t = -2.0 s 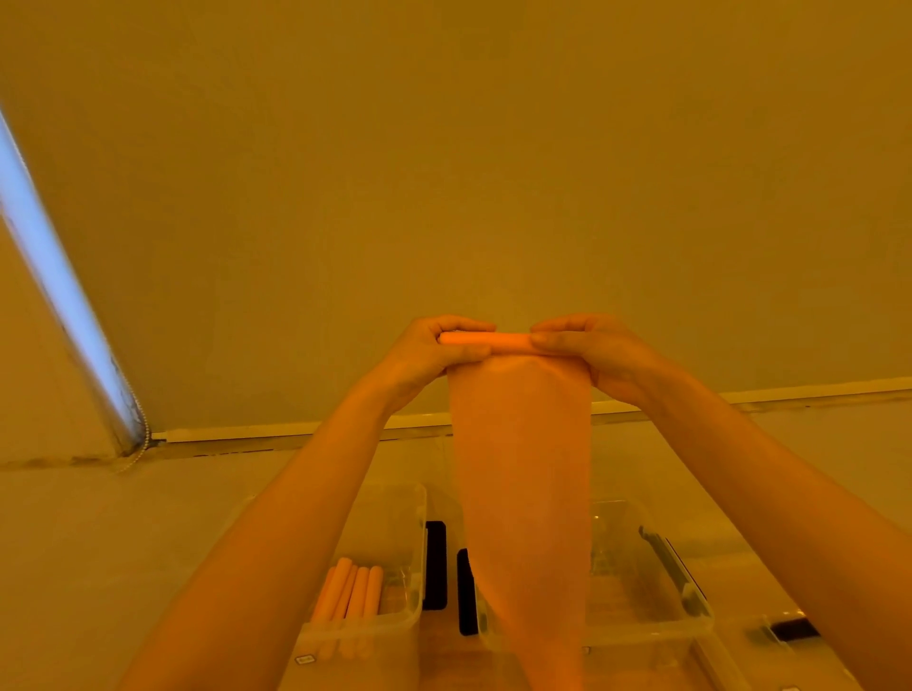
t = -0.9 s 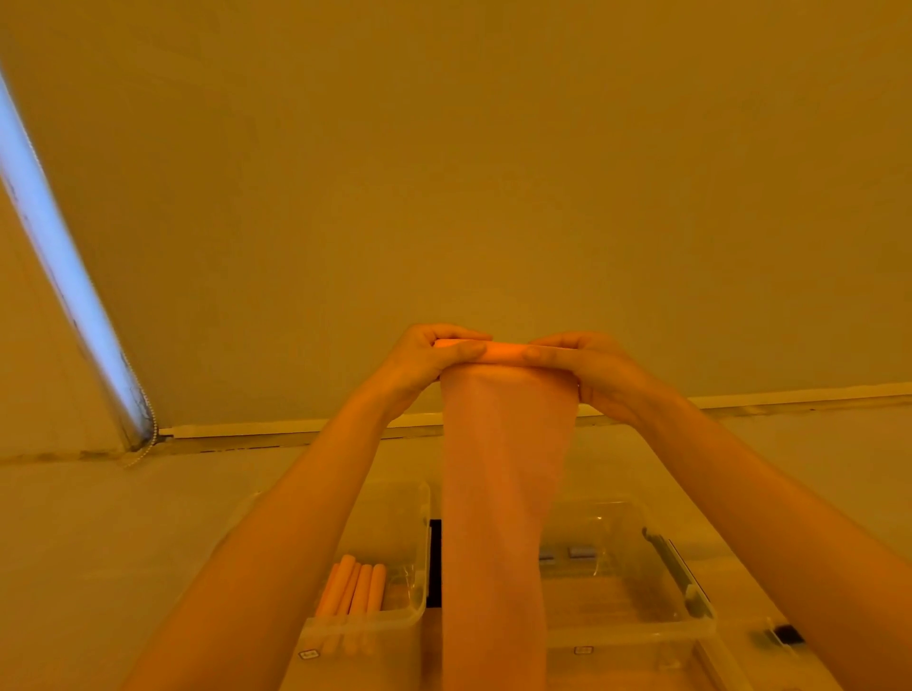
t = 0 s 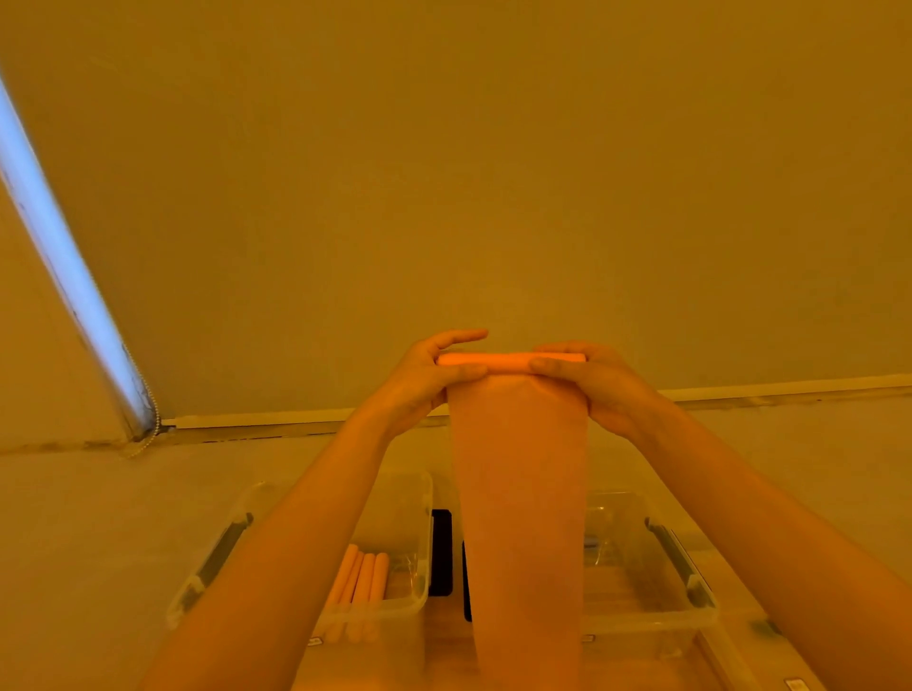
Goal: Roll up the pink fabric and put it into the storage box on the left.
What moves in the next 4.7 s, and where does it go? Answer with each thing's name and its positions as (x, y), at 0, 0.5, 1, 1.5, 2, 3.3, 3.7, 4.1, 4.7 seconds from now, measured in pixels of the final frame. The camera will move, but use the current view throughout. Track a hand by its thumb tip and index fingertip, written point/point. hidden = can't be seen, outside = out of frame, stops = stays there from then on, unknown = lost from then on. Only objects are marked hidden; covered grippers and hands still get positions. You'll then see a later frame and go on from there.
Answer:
pink fabric strip: (520, 484) (516, 494) (526, 499) (515, 499) (517, 495) (499, 486) (525, 492) (513, 479) (511, 476)
left hand: (487, 366)/(490, 335) (489, 373)/(496, 362) (485, 378)/(496, 366) (485, 379)/(492, 359) (482, 369)/(495, 369) (479, 390)/(486, 372) (486, 393)/(490, 384) stops
right hand: (528, 365)/(530, 356) (529, 371)/(527, 370) (528, 382)/(525, 379) (529, 377)/(526, 372) (530, 390)/(525, 355) (527, 388)/(522, 391) (529, 403)/(522, 380) stops

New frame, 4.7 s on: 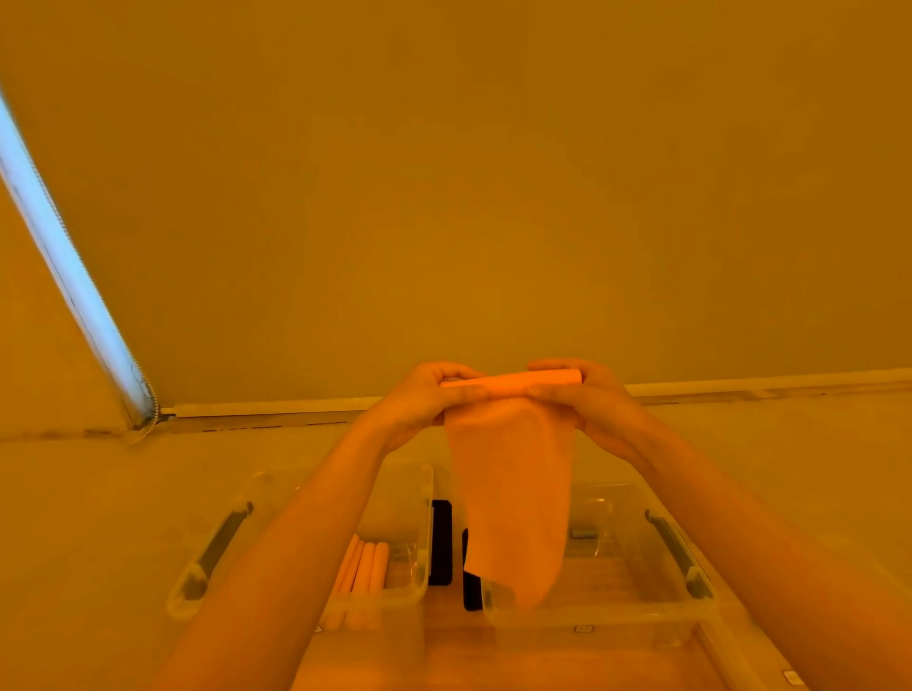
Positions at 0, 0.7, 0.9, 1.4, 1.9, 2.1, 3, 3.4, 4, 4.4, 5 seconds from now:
pink fabric strip: (513, 467) (496, 461) (503, 456) (492, 451) (503, 434) (503, 442) (514, 438) (506, 427) (514, 420) (505, 423) (500, 416)
left hand: (490, 390)/(492, 380) (479, 384)/(483, 374) (480, 387)/(480, 371) (484, 392)/(487, 375) (483, 390)/(487, 385) (483, 386)/(487, 378) (478, 394)/(486, 376) (476, 387)/(489, 374) (474, 386)/(482, 374) (475, 399)/(481, 377) (471, 401)/(476, 384)
right hand: (528, 390)/(527, 367) (522, 388)/(517, 373) (520, 381)/(513, 386) (527, 391)/(521, 378) (529, 392)/(528, 378) (529, 393)/(529, 379) (523, 386)/(514, 384) (527, 388)/(523, 373) (524, 385)/(521, 386) stops

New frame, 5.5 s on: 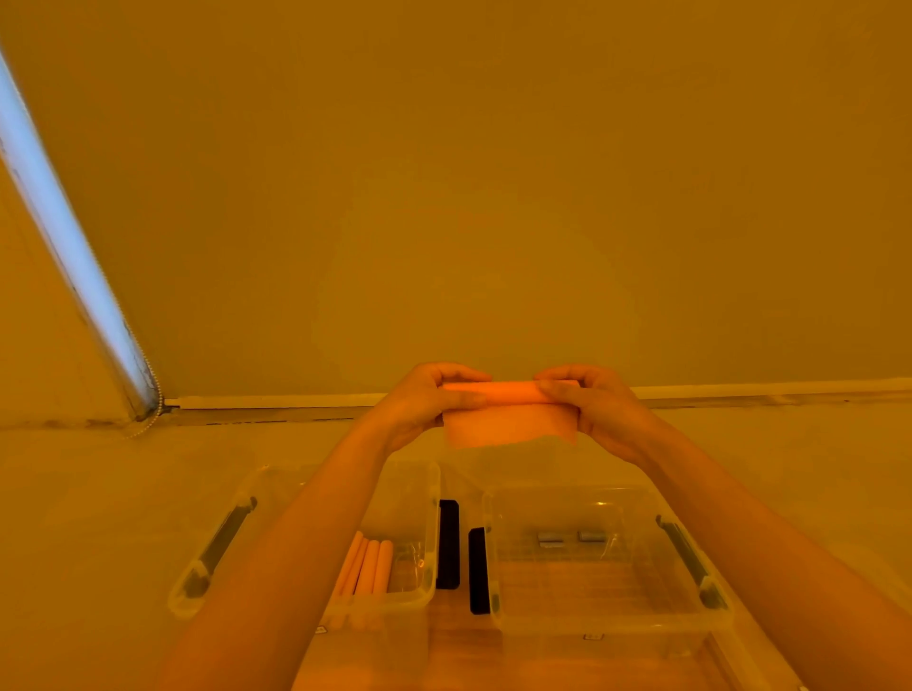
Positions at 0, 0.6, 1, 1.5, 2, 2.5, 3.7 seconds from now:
pink fabric strip: (510, 407) (510, 401) (505, 408) (493, 428) (468, 437) (401, 485) (356, 549)
left hand: (486, 397)/(491, 379) (481, 398)/(489, 387) (481, 402)/(490, 390) (481, 426)/(496, 410) (455, 462)/(473, 433) (402, 508)/(410, 481) (344, 559)/(350, 546)
right hand: (538, 386)/(533, 379) (546, 395)/(540, 374) (543, 396)/(539, 380) (526, 404)/(525, 381) (484, 417)/(481, 408) (406, 466)/(406, 456) (358, 539)/(361, 531)

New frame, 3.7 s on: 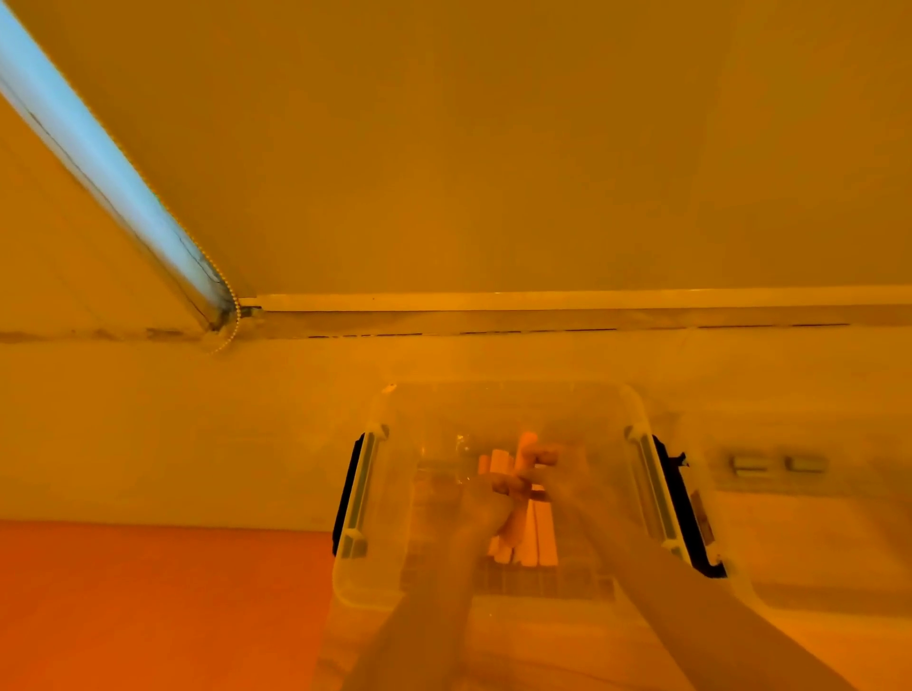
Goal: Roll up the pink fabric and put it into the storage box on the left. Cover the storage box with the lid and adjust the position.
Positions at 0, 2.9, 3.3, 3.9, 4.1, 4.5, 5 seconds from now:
pink fabric strip: (522, 487) (535, 509) stops
right hand: (526, 479)/(523, 465) (651, 457)/(658, 428) outside outside outside outside outside

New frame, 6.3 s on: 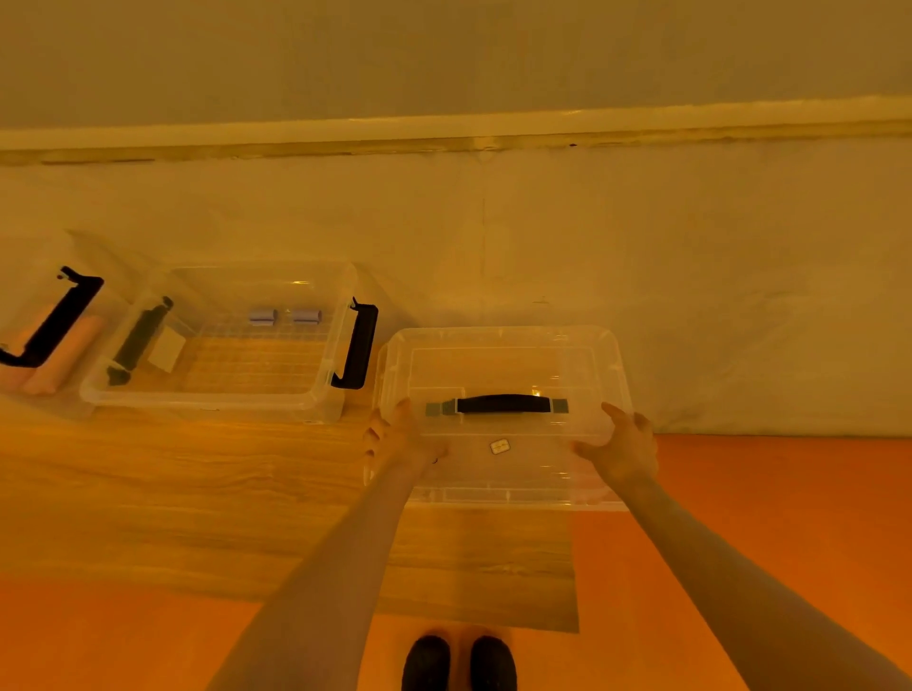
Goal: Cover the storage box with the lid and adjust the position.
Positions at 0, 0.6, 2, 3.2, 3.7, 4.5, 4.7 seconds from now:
clear lid with black handle: (503, 406) (491, 327) (216, 322) (51, 293) outside outside outside
left hand: (449, 446)/(400, 396) (415, 366)/(359, 319) (86, 339)/(103, 322) outside outside outside outside
right hand: (567, 441)/(604, 404) (565, 377)/(614, 325) (255, 362)/(309, 317) (68, 347)/(140, 300) outside/(4, 288) outside outside/(4, 297)

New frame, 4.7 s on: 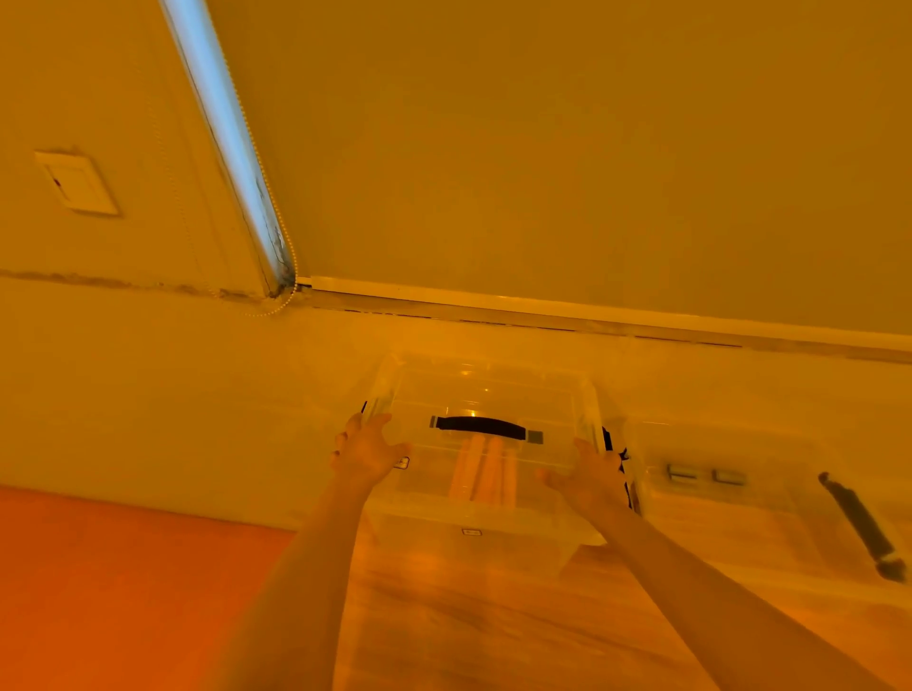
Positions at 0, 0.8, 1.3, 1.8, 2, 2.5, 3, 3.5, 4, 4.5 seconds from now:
clear lid with black handle: (482, 427) (490, 452) (496, 445) (502, 444) (502, 444) (497, 441) (487, 439) stops
left hand: (410, 444)/(385, 410) (419, 472)/(389, 431) (460, 465)/(421, 407) (463, 472)/(425, 413) (462, 472)/(424, 414) (462, 469)/(424, 413) (399, 445)/(358, 409) (405, 428)/(367, 406) (410, 435)/(375, 396) (409, 433)/(380, 398)
right hand: (533, 470)/(574, 444) (545, 492)/(588, 456) (572, 471)/(609, 441) (573, 466)/(605, 422) (549, 474)/(593, 428) (552, 468)/(582, 425) (460, 474)/(478, 423) stops

